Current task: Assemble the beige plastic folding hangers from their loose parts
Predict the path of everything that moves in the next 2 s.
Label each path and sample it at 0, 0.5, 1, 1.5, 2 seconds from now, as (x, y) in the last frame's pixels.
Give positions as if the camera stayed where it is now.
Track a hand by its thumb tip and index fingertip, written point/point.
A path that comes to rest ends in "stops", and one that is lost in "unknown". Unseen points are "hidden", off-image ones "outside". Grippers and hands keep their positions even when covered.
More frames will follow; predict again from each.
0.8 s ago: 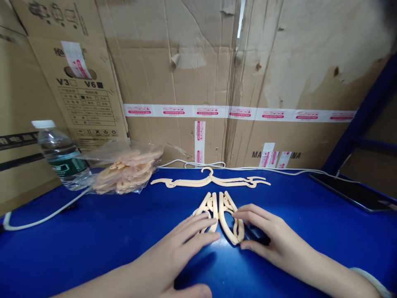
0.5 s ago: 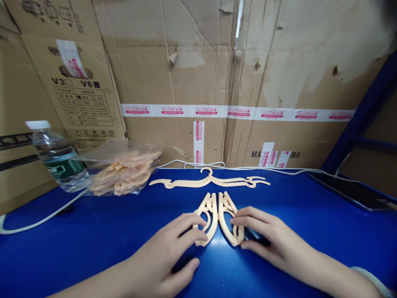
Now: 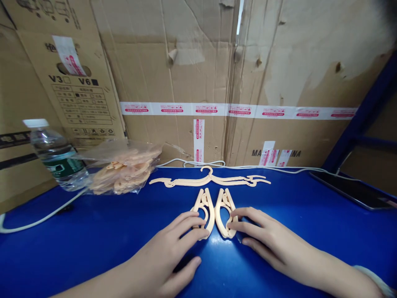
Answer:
unfolded beige plastic hanger: (211, 177) (211, 177) (211, 177) (217, 181) (226, 166)
left hand: (194, 258)/(214, 238) (195, 256)/(214, 231) (190, 223)/(199, 213) (189, 220)/(195, 217) (188, 210)/(172, 219)
right hand: (245, 238)/(229, 232) (248, 232)/(228, 224) (252, 198)/(243, 181) (254, 194)/(245, 188) (258, 187)/(261, 191)

